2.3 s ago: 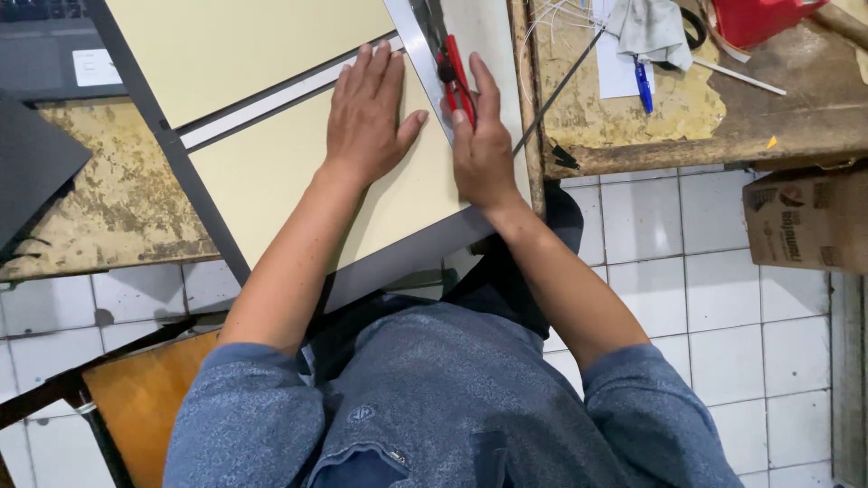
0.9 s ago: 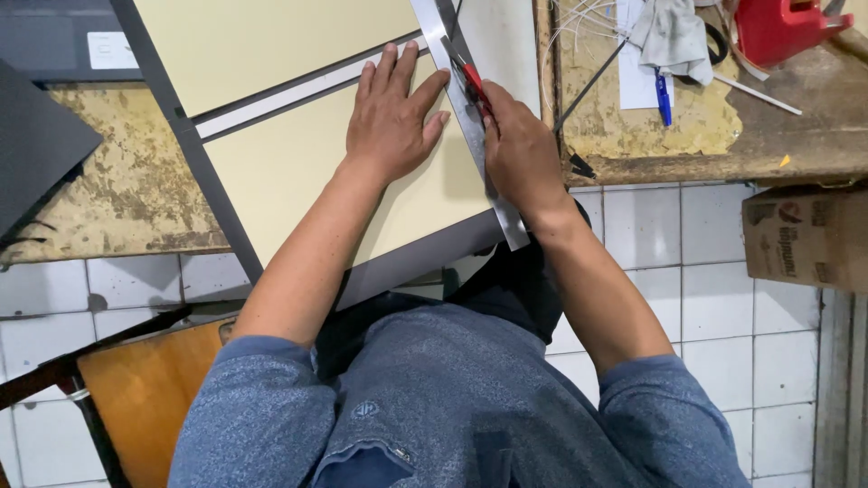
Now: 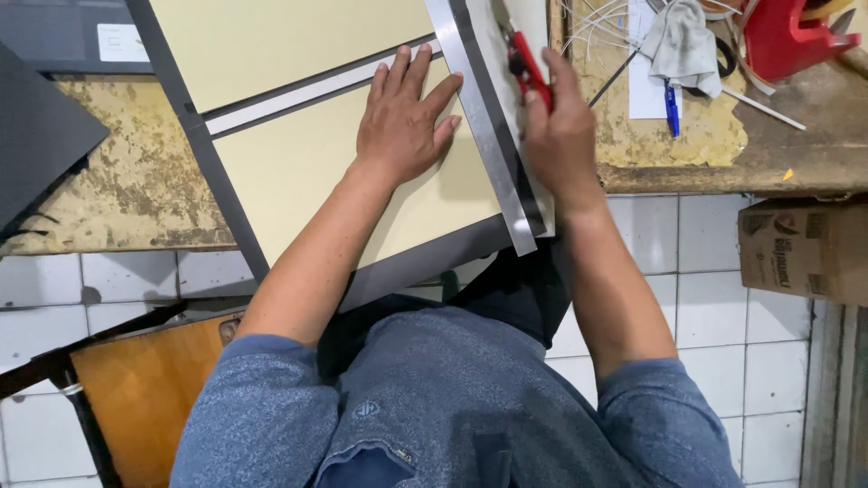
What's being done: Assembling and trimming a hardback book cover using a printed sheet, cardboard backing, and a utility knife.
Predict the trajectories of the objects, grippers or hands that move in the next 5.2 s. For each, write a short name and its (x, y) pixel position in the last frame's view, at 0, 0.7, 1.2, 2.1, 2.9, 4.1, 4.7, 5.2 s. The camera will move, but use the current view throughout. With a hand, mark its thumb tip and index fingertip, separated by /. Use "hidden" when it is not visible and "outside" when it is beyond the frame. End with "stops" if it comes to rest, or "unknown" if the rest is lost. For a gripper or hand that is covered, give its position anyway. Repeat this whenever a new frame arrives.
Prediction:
black book cover with cream boards: (323, 84) (323, 84) (323, 84) (323, 84) (323, 84) (323, 84) (322, 80) (327, 113)
red utility knife: (528, 68) (607, 66) (671, 64) (506, 91) (500, 107) (677, 176) (658, 104) (658, 104)
steel ruler: (475, 102) (471, 90) (487, 116) (474, 111) (479, 113) (474, 116) (473, 98) (462, 108)
long black offcut strip: hidden hidden hidden hidden hidden hidden (549, 97) (651, 37)
left hand: (455, 113)/(453, 74) (451, 115)/(453, 76) (513, 96)/(516, 30) (445, 36)/(458, 5) (470, 129)/(460, 70) (465, 121)/(458, 64) (247, 104)/(217, 59) outside
right hand: (531, 95)/(543, 49) (837, 16)/(841, 1) (647, 97)/(657, 53) (510, 137)/(506, 94) (511, 144)/(509, 98) (678, 202)/(687, 164) (566, 186)/(576, 170) (510, 254)/(525, 217)

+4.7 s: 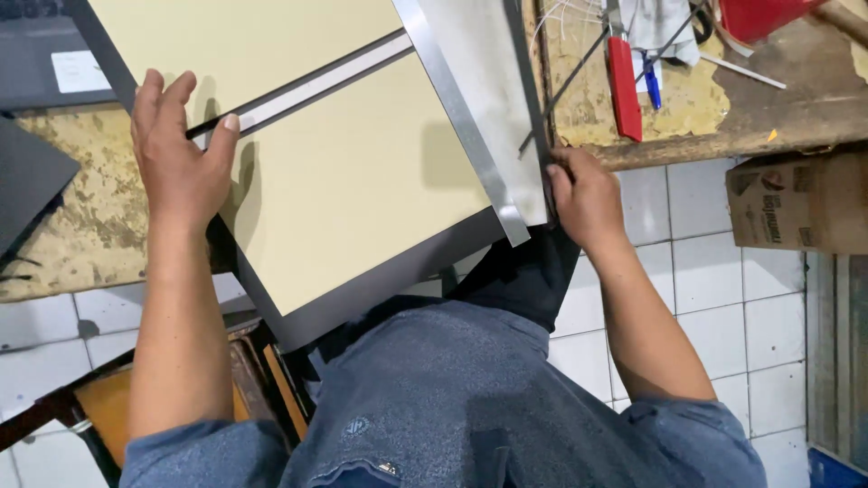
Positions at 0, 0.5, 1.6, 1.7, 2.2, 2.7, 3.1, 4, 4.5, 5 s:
black book cover with cream boards: (301, 92) (315, 126) (304, 140) (294, 131) (262, 165) stops
red utility knife: (623, 79) (623, 79) (623, 79) (623, 79) (623, 79) (623, 79) (623, 79) (623, 79) (620, 89) (590, 95)
steel ruler: (450, 95) (441, 106) (598, 66) (598, 66) (576, 56) (568, 64) (467, 93) (451, 98) (451, 106) (452, 114)
long black offcut strip: (528, 88) (622, 23) (622, 23) (622, 23) (622, 23) (622, 23) (622, 23) (622, 23) (622, 23) (551, 32)
left hand: (226, 123)/(190, 82) (193, 14)/outside (85, 34)/(60, 14) (65, 72)/(38, 52) (72, 238)/(12, 221) (419, 91)/(397, 27) (436, 126)/(419, 59) (429, 130)/(423, 63) (430, 136)/(426, 67) (432, 140)/(424, 72)
right hand: (551, 172)/(559, 155) (504, 245)/(515, 207) (470, 259)/(463, 252) (489, 208)/(487, 207) (614, 196)/(618, 198) (590, 202)/(578, 195) (536, 232)/(540, 208) (615, 169)/(638, 135) (612, 135)/(636, 95) (599, 121)/(621, 128)

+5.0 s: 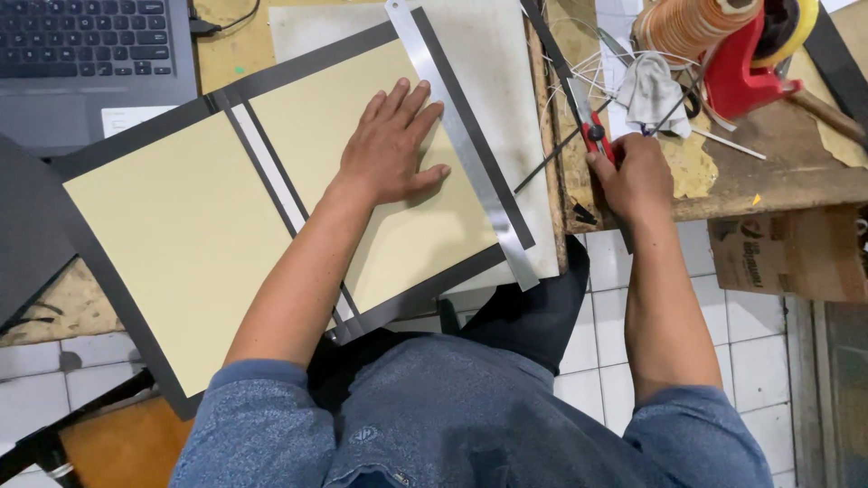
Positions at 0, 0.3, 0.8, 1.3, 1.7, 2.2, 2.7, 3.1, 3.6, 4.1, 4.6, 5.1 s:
black book cover with cream boards: (290, 210) (290, 210) (290, 210) (290, 210) (290, 210) (290, 210) (290, 210) (290, 210) (291, 199) (280, 211) (165, 153) (289, 187)
red utility knife: (594, 134) (572, 82) (406, 57) (397, 53) (418, 98) (565, 259) (604, 178) (621, 143) stops
steel ruler: (461, 144) (461, 149) (461, 151) (462, 152) (466, 146) (465, 135) (460, 134) (463, 135) (477, 134) (584, 109) (612, 235) (612, 235)
long black offcut strip: (564, 81) (550, 58) (586, 109) (586, 109) (586, 109) (586, 109) (586, 109) (586, 109) (586, 109) (586, 109) hidden hidden
shorter black offcut strip: hidden hidden hidden hidden hidden (479, 123) (504, 88) (560, 94) stops
left hand: (441, 168)/(435, 103) (444, 174)/(436, 109) (446, 175)/(436, 112) (447, 176)/(436, 112) (448, 170)/(438, 105) (445, 155)/(436, 92) (441, 156)/(428, 88) (410, 332)/(422, 293) (231, 345)/(254, 319) (204, 366)/(205, 351) outside outside
right hand: (598, 153)/(618, 160) (578, 113)/(592, 72) (456, 96)/(441, 53) (452, 89)/(436, 47) (475, 127)/(461, 92) (584, 315)/(573, 267) (592, 201)/(588, 163) (531, 200)/(548, 168) (550, 256)/(564, 220) (644, 227)/(655, 222) (425, 86)/outside outside

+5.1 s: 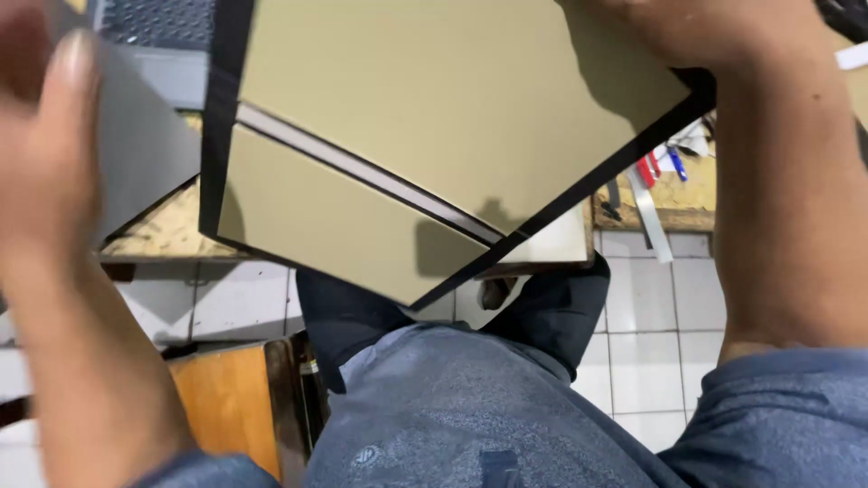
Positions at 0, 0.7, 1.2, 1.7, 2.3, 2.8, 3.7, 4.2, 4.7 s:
black book cover with cream boards: (369, 174) (450, 181) (450, 185) (548, 159) (531, 171) (537, 140) (543, 129) (522, 136) (509, 137)
left hand: (75, 92)/(50, 52) (293, 263)/(282, 239) (319, 230)/(323, 193) (460, 215)/(440, 185) (472, 184)/(450, 164) (440, 132)/(434, 114) (430, 49)/(431, 38) (415, 49)/(421, 42) (403, 50)/(408, 38)
right hand: (593, 15)/(629, 1) (607, 169)/(611, 166) (584, 176)/(587, 153) (615, 173)/(612, 157) (593, 194)/(600, 180) (623, 172)/(636, 153) (617, 200)/(624, 168) (596, 206)/(601, 178) (590, 217)/(594, 185)

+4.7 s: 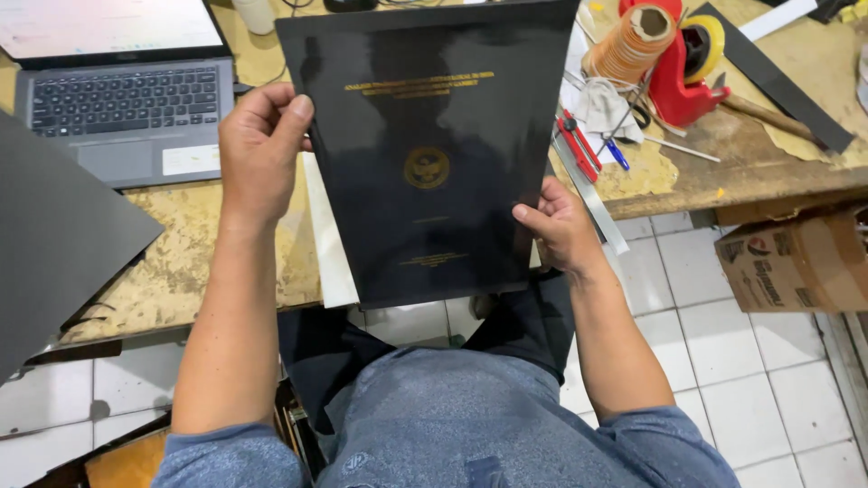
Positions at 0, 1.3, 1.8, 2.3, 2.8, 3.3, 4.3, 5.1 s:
black book cover with cream boards: (434, 160) (481, 194) (465, 211) (463, 180) (449, 201) (445, 181) (331, 207) (331, 207)
red utility knife: (576, 140) (576, 140) (576, 140) hidden hidden hidden (574, 147) (454, 129)
left hand: (304, 105)/(309, 95) (385, 154)/(374, 120) (399, 170)/(399, 156) (336, 83)/(328, 82) (437, 160)/(372, 119) (343, 189)/(313, 155) (260, 232)/(227, 198) (448, 165)/(427, 121)
right hand: (520, 216)/(518, 187) (604, 221)/(580, 193) (622, 226)/(602, 207) (606, 186)/(594, 164) (466, 171)/(458, 164) (547, 152)/(544, 138) (577, 167)/(592, 154) (464, 145)/(456, 120)

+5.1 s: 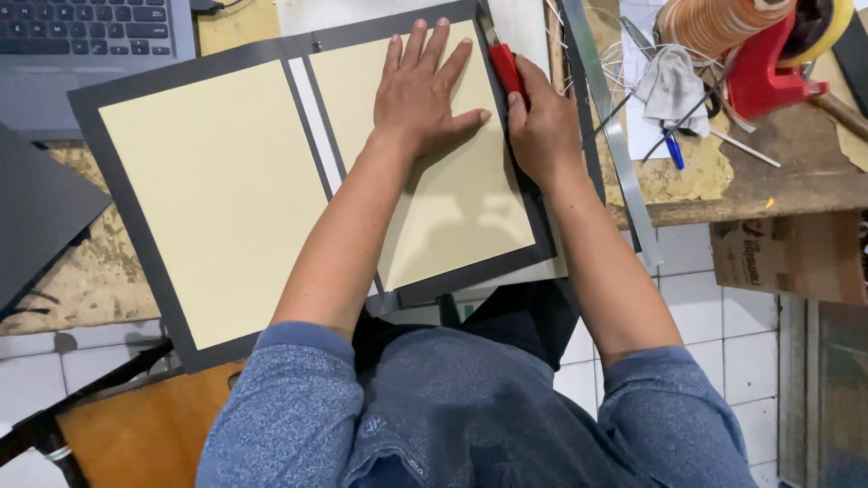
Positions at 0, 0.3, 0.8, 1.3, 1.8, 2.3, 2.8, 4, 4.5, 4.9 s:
black book cover with cream boards: (332, 176) (332, 176) (332, 176) (332, 176) (353, 183) (381, 127) (375, 191) stops
red utility knife: (505, 65) (495, 67) (559, 244) (564, 177) (466, 220) (539, 180) (528, 140) (515, 68) (503, 148) (557, 153)
left hand: (485, 111)/(466, 40) (483, 109)/(464, 39) (487, 98)/(465, 36) (429, 285)/(425, 264) (189, 282)/(146, 268) (438, 153)/(419, 85) (488, 168)/(476, 102) (482, 142)/(474, 87) (476, 143)/(467, 85) (423, 163)/(399, 103)
right hand: (518, 97)/(515, 59) (510, 98)/(506, 57) (569, 280)/(572, 234) (560, 211)/(574, 178) (474, 239)/(473, 212) (536, 213)/(549, 170) (537, 172)/(540, 130) (520, 98)/(526, 55) (515, 187)/(508, 138) (548, 187)/(564, 134)

